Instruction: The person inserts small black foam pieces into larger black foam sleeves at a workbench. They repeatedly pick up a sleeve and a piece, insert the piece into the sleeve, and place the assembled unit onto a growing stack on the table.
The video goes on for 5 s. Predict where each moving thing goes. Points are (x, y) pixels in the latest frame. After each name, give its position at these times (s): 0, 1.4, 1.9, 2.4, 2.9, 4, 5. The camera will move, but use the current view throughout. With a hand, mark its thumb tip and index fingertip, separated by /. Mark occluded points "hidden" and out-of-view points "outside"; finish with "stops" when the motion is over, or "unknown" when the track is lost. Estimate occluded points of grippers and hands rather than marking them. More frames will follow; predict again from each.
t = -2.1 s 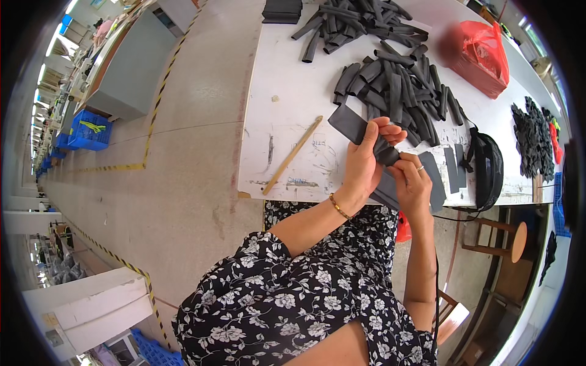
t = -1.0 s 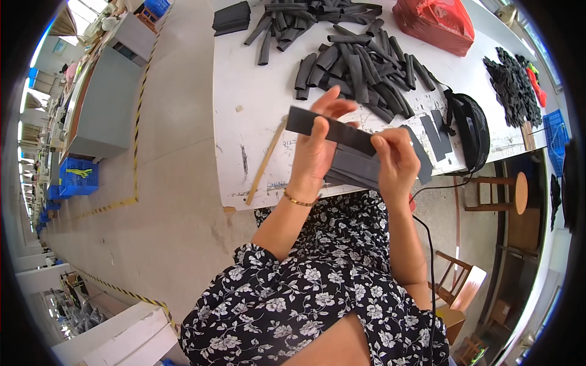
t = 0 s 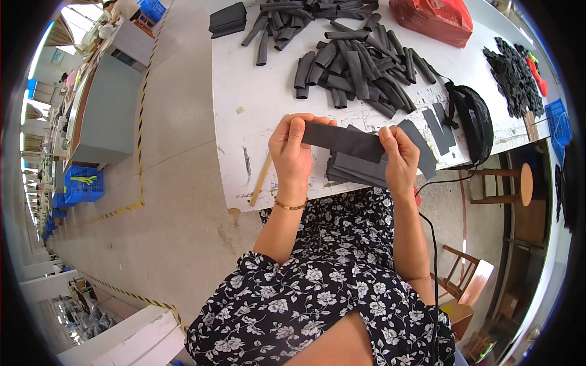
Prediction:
black foam sleeve: (342, 140) (356, 133) (371, 146) (367, 148) (367, 148) hidden hidden
black foam sleeve: (304, 69) (304, 69) (304, 69) (303, 68) (285, 70) (311, 102) (304, 110)
flat black insert strip: hidden hidden (412, 136) (411, 143) (427, 134) (372, 141) (359, 139)
left hand: (297, 119)/(311, 119) (326, 124)/(326, 123) (300, 100)/(303, 103) (299, 69)/(293, 72) (290, 72)/(287, 76) (316, 97)/(323, 98) (341, 111)/(342, 98)
right hand: (384, 130)/(381, 144) (394, 149)/(390, 136) (403, 153)/(400, 146) (416, 152)/(426, 144) (435, 139)/(436, 132) (366, 151)/(368, 132) (352, 148)/(362, 122)

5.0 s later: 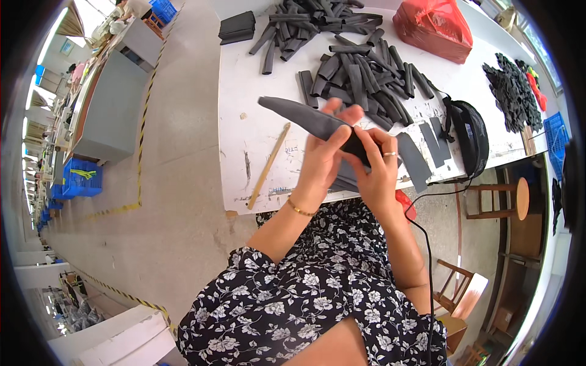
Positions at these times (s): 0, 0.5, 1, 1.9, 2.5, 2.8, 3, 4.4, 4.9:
black foam sleeve: (304, 117) (302, 121) (305, 132) (314, 134) (305, 130) (309, 133) (318, 140) (364, 159) (364, 159)
left hand: (339, 120)/(340, 108) (332, 121)/(345, 125) (325, 124)/(344, 123) (325, 123)/(344, 118) (298, 116)/(321, 105) (302, 123)/(323, 99) (288, 130)/(295, 122) (304, 93)/(300, 96) (296, 98)/(296, 94)
right hand: (348, 155)/(358, 130) (344, 163)/(347, 146) (350, 158)/(353, 150) (358, 156)/(359, 150) (360, 142)/(363, 145) (355, 138)/(356, 138) (357, 150)/(363, 145) (410, 165)/(419, 156) (405, 168)/(405, 166)

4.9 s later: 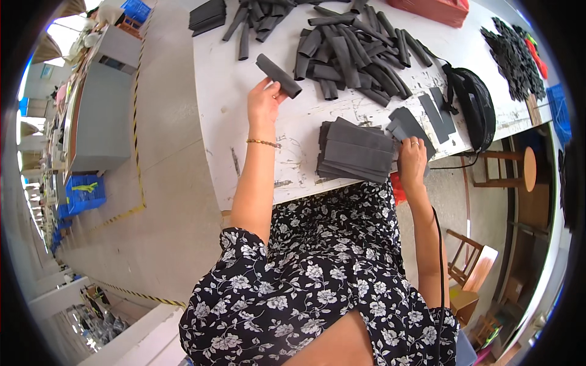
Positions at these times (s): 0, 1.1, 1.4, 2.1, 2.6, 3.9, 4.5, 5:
black foam sleeve: (278, 76) (285, 102) (296, 106) (289, 109) (290, 114) (285, 122) (295, 129) (293, 126)
flat black insert strip: (401, 135) (351, 142) (355, 136) (356, 133) (353, 136) (346, 138) hidden hidden
left hand: (277, 81)/(278, 76) (295, 91)/(300, 89) (310, 99)/(314, 95) (306, 100)/(305, 91) (309, 106)/(307, 94) (303, 109)/(328, 103) (304, 109)/(324, 99) (303, 105)/(324, 93)
right hand: (407, 145)/(406, 143) (343, 156)/(348, 132) (350, 139)/(352, 124) (350, 135)/(352, 121) (347, 139)/(349, 121) (351, 150)/(353, 141) (353, 141)/(355, 137) (347, 139)/(351, 133)

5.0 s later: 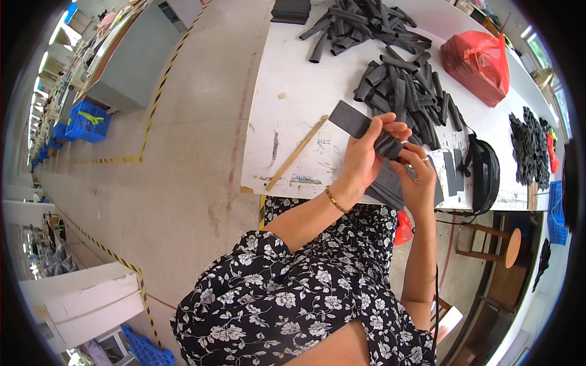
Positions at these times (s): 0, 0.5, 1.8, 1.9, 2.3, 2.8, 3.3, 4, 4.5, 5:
black foam sleeve: (364, 130) (371, 140) (389, 166) (388, 167) (389, 165) (389, 165) (389, 165) (389, 165) (389, 165) hidden
black foam sleeve: hidden (363, 89) (363, 89) (363, 89) (363, 89) (363, 89) (353, 90) (344, 93) (357, 108) (367, 113)
flat black insert strip: hidden hidden (436, 173) (436, 173) (436, 173) (436, 173) (422, 173) (432, 154) (411, 157) (405, 151)
left hand: (375, 118)/(392, 116) (368, 128)/(386, 110) (375, 196)/(387, 184) (371, 196)/(382, 188) (388, 167)/(395, 147) (378, 172)/(383, 148) (349, 83)/(345, 83) (343, 95)/(342, 94) (362, 108)/(365, 111) (373, 112)/(375, 114)
right hand: (394, 159)/(399, 156) (404, 156)/(405, 155) (416, 174)/(414, 174) (414, 173)/(413, 174) (400, 166)/(414, 153) (383, 172)/(399, 158) (416, 185)/(427, 178) (424, 161)/(431, 160) (398, 171)/(410, 147) (395, 161)/(398, 145)

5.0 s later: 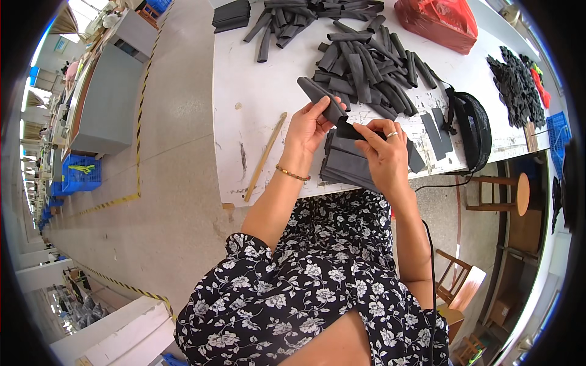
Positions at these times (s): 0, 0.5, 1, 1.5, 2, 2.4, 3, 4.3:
black foam sleeve: (322, 100) (323, 105) (305, 104) (303, 111) (310, 113) (309, 114) (299, 113) (317, 124)
flat black insert strip: (361, 134) (374, 131) (358, 144) (349, 133) hidden hidden hidden hidden
left hand: (326, 97)/(330, 99) (334, 104)/(329, 102) (340, 106)/(355, 106) (327, 105)/(347, 105) (313, 97)/(331, 93) (318, 102)/(334, 98) (291, 97)/(315, 85) (290, 110)/(292, 102)
right hand: (360, 144)/(358, 127) (368, 136)/(367, 120) (356, 153)/(364, 130) (354, 144)/(357, 137) (351, 142)/(354, 138) (348, 137)/(348, 133) (347, 128)/(351, 128) (360, 127)/(359, 126)

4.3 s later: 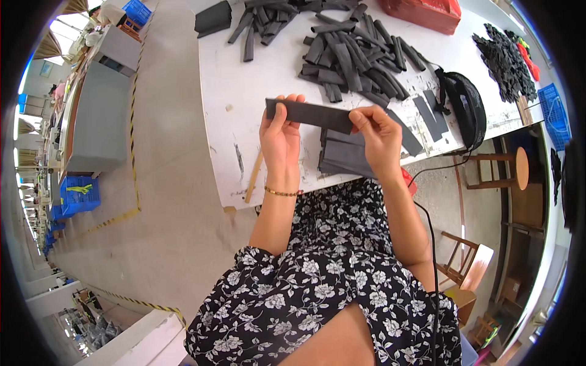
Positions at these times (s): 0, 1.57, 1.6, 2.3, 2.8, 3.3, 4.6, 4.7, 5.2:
black foam sleeve: (310, 115) (355, 134) (355, 134) (355, 134) (355, 134) hidden hidden hidden hidden
black foam sleeve: hidden (326, 83) (324, 84) (313, 93) (322, 100) (294, 95) (294, 110) (299, 117) (301, 109)
flat black insert strip: (407, 135) (409, 117) (402, 114) (370, 129) (385, 123) (358, 135) (342, 128) hidden hidden
left hand: (281, 105)/(283, 96) (321, 80)/(329, 83) (320, 81)/(327, 84) (314, 86)/(321, 88) (324, 94)/(328, 90) (334, 98)/(350, 93) (318, 105)/(339, 103) (309, 102)/(328, 94) (314, 98)/(331, 89)
right hand: (354, 115)/(353, 114) (403, 122)/(410, 112) (395, 127)/(405, 117) (379, 142)/(373, 124) (389, 132)/(378, 116) (357, 145)/(364, 117) (349, 140)/(349, 132) (352, 138)/(352, 131) (350, 131)/(352, 127)

